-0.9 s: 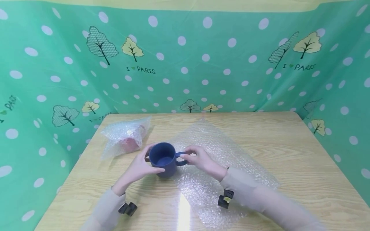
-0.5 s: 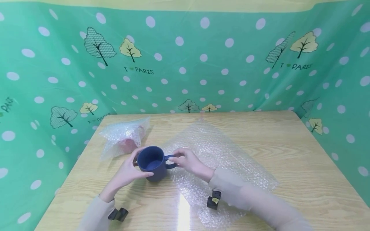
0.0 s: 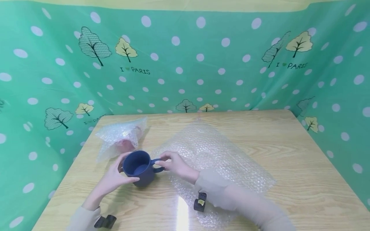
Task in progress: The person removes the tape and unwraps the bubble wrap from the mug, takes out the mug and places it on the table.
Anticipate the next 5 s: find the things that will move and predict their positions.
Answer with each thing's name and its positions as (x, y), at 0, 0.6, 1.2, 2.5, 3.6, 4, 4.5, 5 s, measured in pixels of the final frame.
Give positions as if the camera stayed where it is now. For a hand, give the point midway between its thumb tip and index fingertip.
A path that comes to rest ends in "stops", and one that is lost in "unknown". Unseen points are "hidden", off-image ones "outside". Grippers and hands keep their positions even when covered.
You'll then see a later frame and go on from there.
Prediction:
dark blue mug: (139, 168) (127, 173) (118, 177) (113, 181) stops
left hand: (132, 166) (118, 172) (109, 176) (102, 180) (99, 182) (98, 180) (94, 172) (102, 166)
right hand: (153, 164) (140, 168) (131, 172) (125, 178) (123, 179) (125, 179) (132, 182) (144, 180)

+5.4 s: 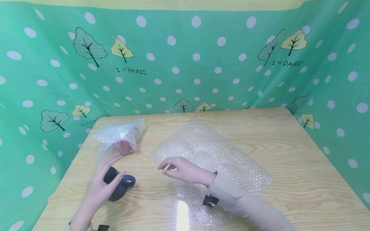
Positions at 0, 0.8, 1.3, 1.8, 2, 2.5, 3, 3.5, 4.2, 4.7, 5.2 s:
flat bubble wrap sheet: (209, 167) (209, 167) (209, 167) (209, 167) (209, 167) (209, 167) (209, 167) (212, 167) (220, 168) (229, 166) (239, 165)
left hand: (119, 166) (157, 166) (174, 170) (184, 176) (187, 178) (189, 181) (191, 186) (193, 187) (202, 185) (210, 181) (220, 177)
right hand: (158, 172) (193, 162) (215, 161) (228, 164) (232, 167) (237, 172) (233, 176) (235, 178) (245, 187) (254, 189) (263, 190)

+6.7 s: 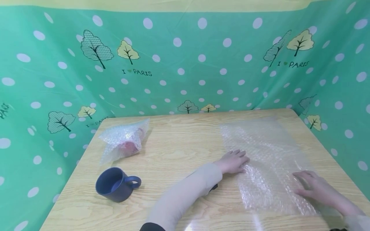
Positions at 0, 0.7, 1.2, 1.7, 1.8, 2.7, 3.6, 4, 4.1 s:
flat bubble wrap sheet: (269, 160) (275, 158) (278, 155) (280, 154) stops
left hand: (248, 168) (253, 163) (257, 161) (259, 159) (259, 159) (259, 158) (241, 153) (226, 151) (224, 151)
right hand: (294, 185) (301, 180) (304, 177) (306, 175) (306, 175) (307, 174) (279, 164) (262, 162) (260, 161)

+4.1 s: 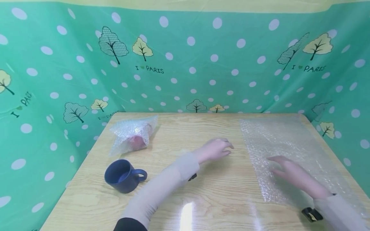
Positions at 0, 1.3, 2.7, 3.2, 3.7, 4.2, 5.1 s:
left hand: (231, 152) (184, 138) (140, 125) (136, 126) stops
right hand: (268, 165) (249, 169) (241, 178) stops

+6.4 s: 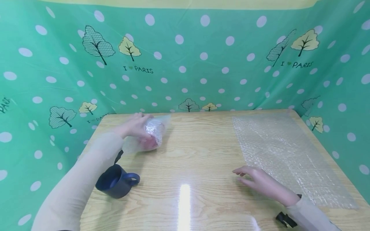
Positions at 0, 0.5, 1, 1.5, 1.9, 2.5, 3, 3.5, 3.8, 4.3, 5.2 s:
bubble-wrapped pink mug: (146, 134) (162, 135) (177, 139) (192, 145) (201, 150) (207, 158) (208, 161) (208, 162) (207, 163) (207, 163) (204, 162)
left hand: (149, 128) (166, 130) (182, 136) (196, 142) (206, 148) (212, 157) (212, 162) (213, 164) (212, 164) (210, 164) (200, 160)
right hand: (235, 177) (233, 175) (231, 171) (229, 163) (230, 159) (232, 159) (232, 159) (232, 160) (230, 161) (228, 162) (220, 160)

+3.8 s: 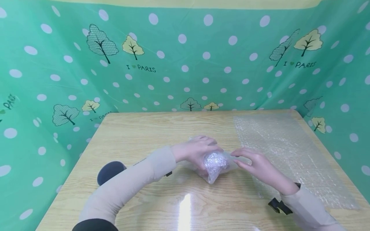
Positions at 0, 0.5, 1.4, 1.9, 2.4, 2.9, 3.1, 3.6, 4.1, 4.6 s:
left hand: (214, 163) (212, 163) (202, 159) (195, 159) (190, 167) (191, 174) (192, 174) (194, 175) stops
right hand: (232, 160) (230, 161) (222, 159) (215, 158) (211, 157) stops

